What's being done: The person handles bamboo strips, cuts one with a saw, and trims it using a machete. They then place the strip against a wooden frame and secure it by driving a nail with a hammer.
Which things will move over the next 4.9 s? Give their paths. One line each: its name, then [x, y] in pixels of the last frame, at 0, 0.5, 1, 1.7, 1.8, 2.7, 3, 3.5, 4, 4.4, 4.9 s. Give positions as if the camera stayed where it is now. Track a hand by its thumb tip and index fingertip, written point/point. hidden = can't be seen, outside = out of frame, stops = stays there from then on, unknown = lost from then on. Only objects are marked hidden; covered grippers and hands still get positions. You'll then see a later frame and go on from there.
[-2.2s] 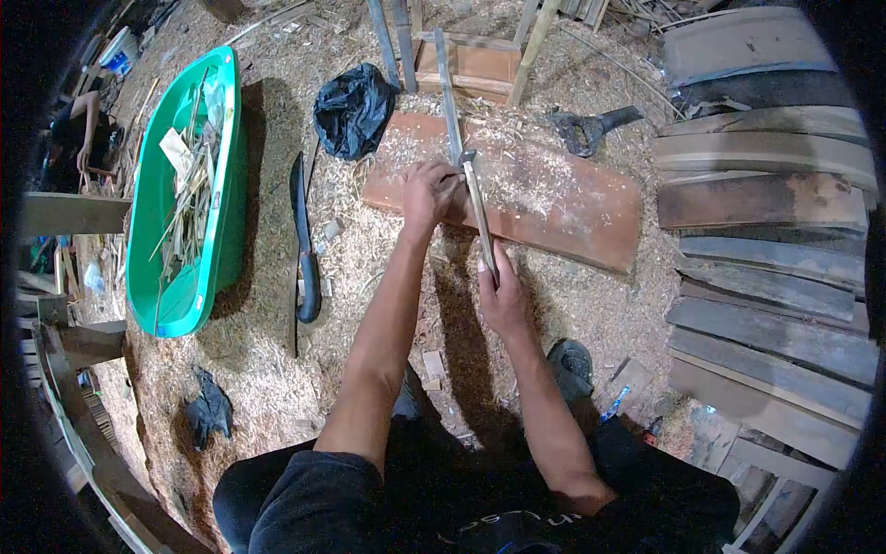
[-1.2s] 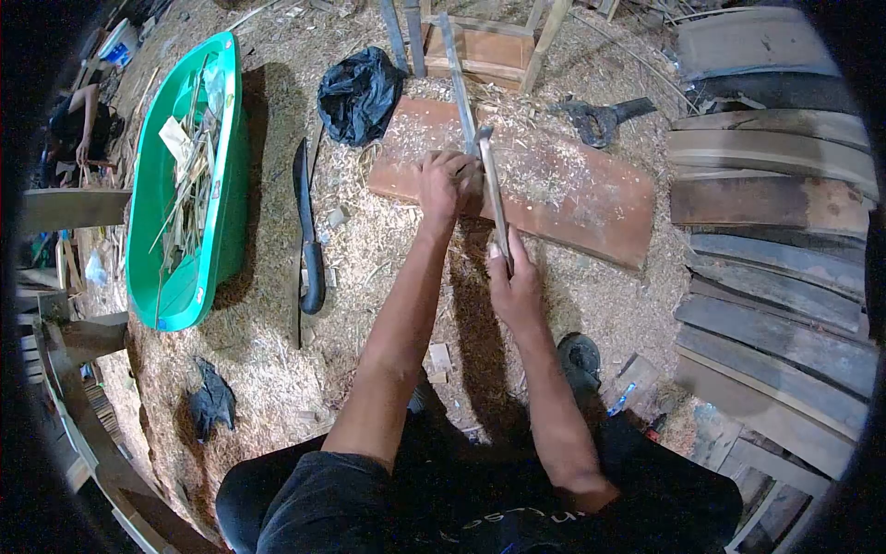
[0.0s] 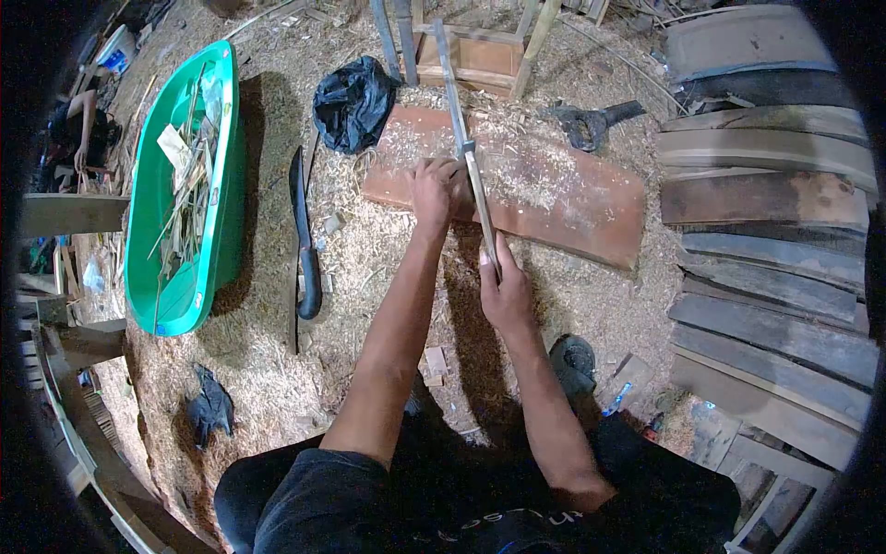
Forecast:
hammer with wooden handle: [480, 204] [513, 200] [489, 205] [485, 205] [480, 206] [482, 205] [483, 204] [519, 188] [521, 188] [592, 174] [532, 174]
long gray bamboo strip: [451, 93] [453, 99] [452, 97] [452, 96] [452, 95] [456, 94] [456, 94] [458, 99] [452, 127] [494, 125] [385, 222]
left hand: [462, 176]/[463, 165] [451, 168]/[449, 153] [466, 178]/[465, 165] [465, 179]/[467, 166] [466, 179]/[468, 168] [464, 181]/[466, 165] [466, 179]/[466, 169] [458, 175]/[460, 156] [465, 172]/[481, 162] [541, 182]/[553, 168] [468, 151]/[462, 133]
right hand: [486, 254]/[500, 230] [506, 248]/[520, 227] [490, 254]/[503, 229] [487, 259]/[502, 233] [485, 261]/[498, 233] [485, 258]/[501, 231] [485, 256]/[499, 230] [510, 244]/[527, 225] [513, 243]/[531, 222] [564, 230]/[575, 205] [522, 234]/[538, 207]

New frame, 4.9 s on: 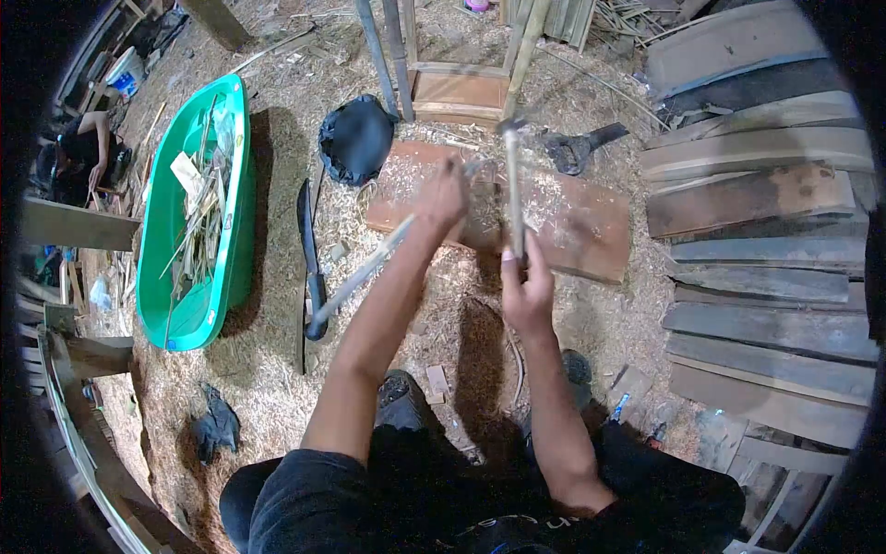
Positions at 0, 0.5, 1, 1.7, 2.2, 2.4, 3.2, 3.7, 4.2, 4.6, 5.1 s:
hammer with wooden handle: [515, 197] [480, 209] [463, 204] [471, 204] [463, 205] [457, 209] [465, 200] [462, 203] [463, 202] [458, 211] [464, 199]
left hand: [461, 180]/[455, 164] [440, 191]/[434, 182] [439, 202]/[445, 183] [440, 204]/[444, 182] [442, 201]/[444, 179] [443, 202]/[445, 180] [442, 201]/[441, 181] [441, 192]/[434, 183] stops
right hand: [508, 251]/[523, 226] [484, 255]/[495, 231] [473, 249]/[482, 220] [478, 252]/[488, 222] [474, 252]/[481, 222] [471, 254]/[478, 223] [471, 252]/[480, 224] [471, 254]/[481, 222] stops

